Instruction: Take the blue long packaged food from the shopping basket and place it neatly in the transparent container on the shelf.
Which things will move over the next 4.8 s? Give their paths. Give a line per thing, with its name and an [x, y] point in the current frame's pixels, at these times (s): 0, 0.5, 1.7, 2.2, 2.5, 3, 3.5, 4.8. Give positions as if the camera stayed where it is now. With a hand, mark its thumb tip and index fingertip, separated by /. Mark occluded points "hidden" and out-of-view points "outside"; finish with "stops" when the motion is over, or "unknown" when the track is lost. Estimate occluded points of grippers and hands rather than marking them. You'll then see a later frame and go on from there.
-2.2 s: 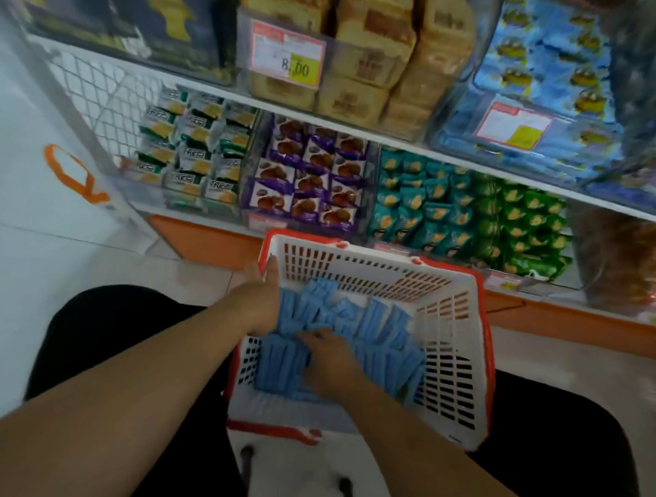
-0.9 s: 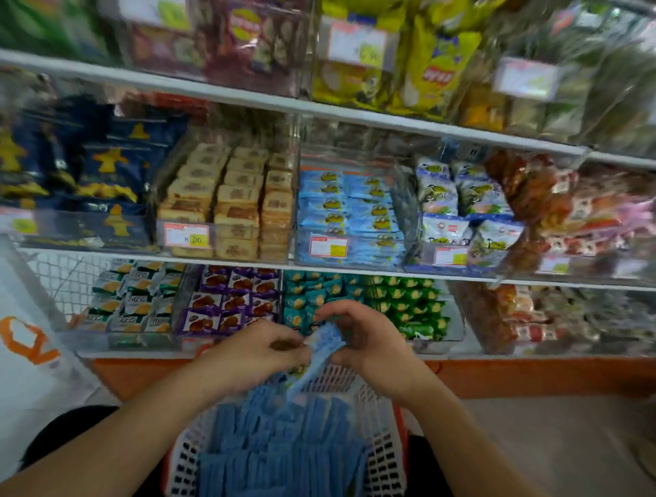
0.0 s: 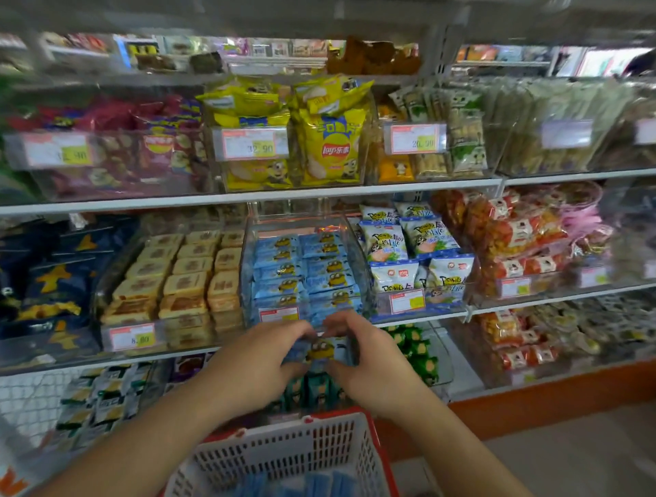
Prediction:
blue long Minion snack packet: [323, 350] [329, 247] [324, 249] stops
blue long Minion snack packet: outside outside outside outside outside outside [265, 434] [283, 246]
left hand: [316, 362]/[321, 328] [324, 264]/[324, 252] [254, 364]/[271, 344] outside/[163, 474] outside/[165, 460] outside/[164, 455] [233, 439]/[238, 424] [272, 272]/[278, 269]
right hand: [323, 359]/[323, 320] [370, 282]/[372, 284] [339, 347]/[348, 321] outside outside outside [265, 446]/[272, 408] [370, 283]/[372, 284]

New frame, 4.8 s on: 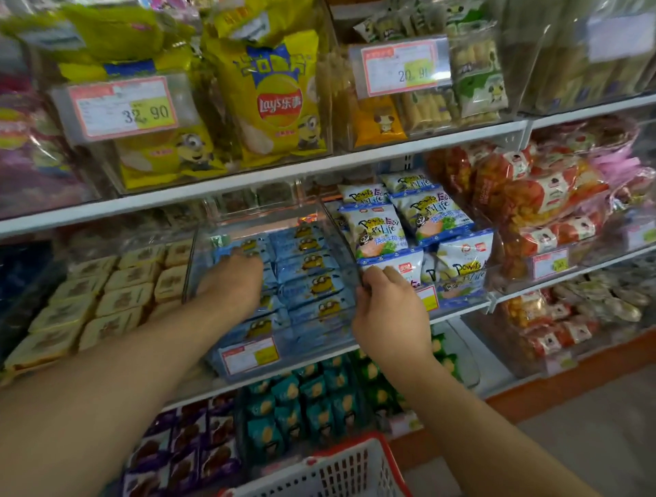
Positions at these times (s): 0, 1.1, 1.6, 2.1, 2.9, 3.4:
blue long Minion snack packet: [244, 253] [236, 267] stops
left hand: [234, 289]/[243, 283] outside outside outside outside outside
right hand: [363, 288]/[367, 288] outside/[322, 455] outside outside outside outside

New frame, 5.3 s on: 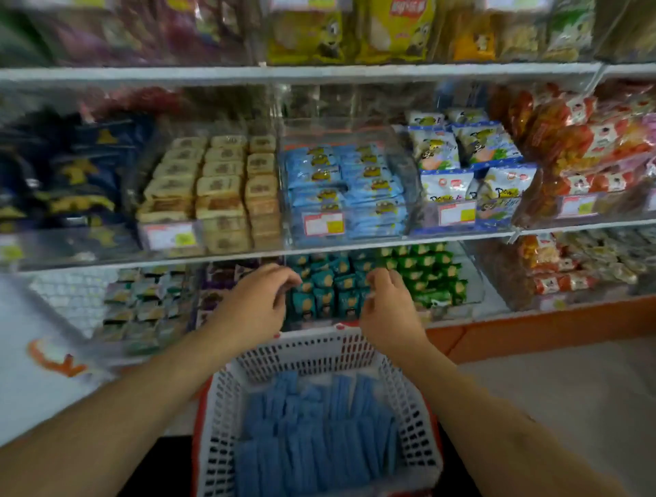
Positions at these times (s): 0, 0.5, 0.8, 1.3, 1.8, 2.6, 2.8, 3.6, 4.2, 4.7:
blue long Minion snack packet: hidden hidden hidden [307, 456] [329, 353] [368, 311] [381, 286] [330, 181] [320, 171] [318, 183]
right hand: [371, 299]/[369, 277] [309, 441]/[304, 414] [290, 462]/[296, 429] [314, 441]/[316, 421] [349, 348]/[337, 302] [381, 322]/[382, 288] [377, 299]/[372, 268] [420, 199]/[426, 197] [421, 200]/[427, 196] [428, 198]/[431, 190]

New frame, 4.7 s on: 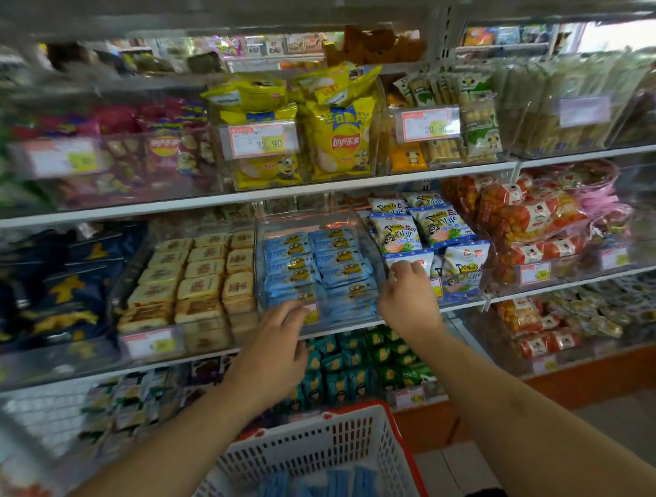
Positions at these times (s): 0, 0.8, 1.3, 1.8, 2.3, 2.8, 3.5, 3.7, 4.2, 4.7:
blue long Minion snack packet: hidden hidden outside [289, 486] [293, 413] [322, 405] [355, 299] [329, 274] [304, 277] [291, 288]
left hand: [307, 337]/[309, 302] outside/[211, 491] outside [243, 469]/[253, 450] [306, 428]/[287, 421] [314, 397]/[319, 427] [347, 317]/[356, 288] [326, 291]/[328, 268] [300, 292]/[302, 295] [286, 325]/[289, 303]
right hand: [390, 285]/[392, 276] outside outside [311, 484]/[297, 472] [310, 469]/[319, 417] [330, 422]/[319, 408] [361, 289]/[367, 280] [335, 267]/[349, 252] [311, 288]/[316, 287] [349, 312]/[341, 302]

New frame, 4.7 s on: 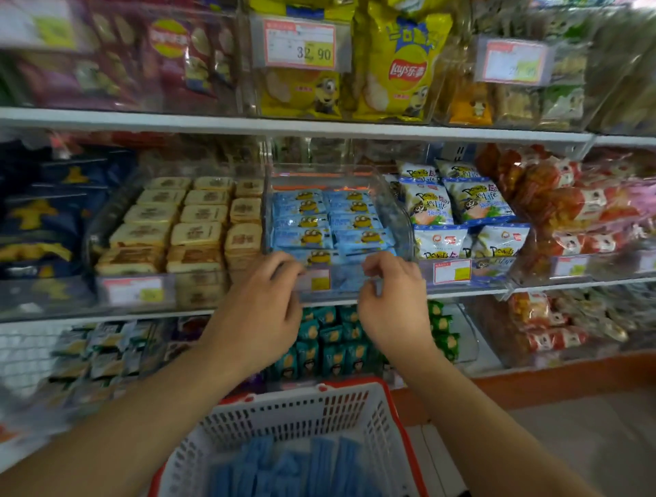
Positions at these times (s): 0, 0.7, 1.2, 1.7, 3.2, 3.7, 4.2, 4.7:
blue long Minion snack packet: hidden hidden outside [300, 452] [381, 238] [383, 250] [368, 246] [368, 246]
left hand: [302, 289]/[306, 264] outside/[199, 462] outside/[209, 471] [277, 469]/[279, 430] [369, 250]/[379, 227] [374, 253]/[385, 244] [345, 262]/[345, 231] [331, 267]/[328, 238]
right hand: [372, 283]/[364, 270] outside outside [328, 455]/[316, 430] [417, 235]/[418, 229] [413, 244]/[415, 236] [392, 272]/[386, 231] [366, 303]/[356, 247]

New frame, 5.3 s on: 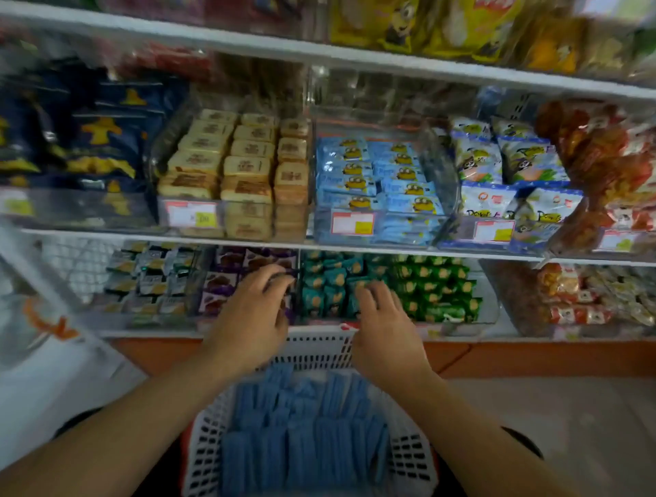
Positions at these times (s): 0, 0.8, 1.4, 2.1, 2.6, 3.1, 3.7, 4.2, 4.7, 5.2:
blue long Minion snack packet: hidden hidden [300, 378] [391, 267] [389, 247] [404, 232] [400, 144] [406, 147] [397, 146] [397, 146]
left hand: [286, 307]/[293, 271] [215, 414]/[202, 343] [233, 382]/[223, 341] [431, 297]/[418, 229] [421, 252]/[410, 249] [434, 241]/[446, 215] [400, 149]/[408, 137] [410, 143]/[404, 152] [427, 149]/[428, 139] [299, 332]/[314, 310]
right hand: [360, 332]/[357, 293] [233, 459]/[226, 445] [305, 367]/[302, 362] [429, 275]/[441, 234] [422, 288]/[448, 251] [433, 231]/[438, 194] [453, 206]/[474, 172] [447, 212]/[458, 187] [454, 212]/[461, 186] [377, 328]/[381, 298]

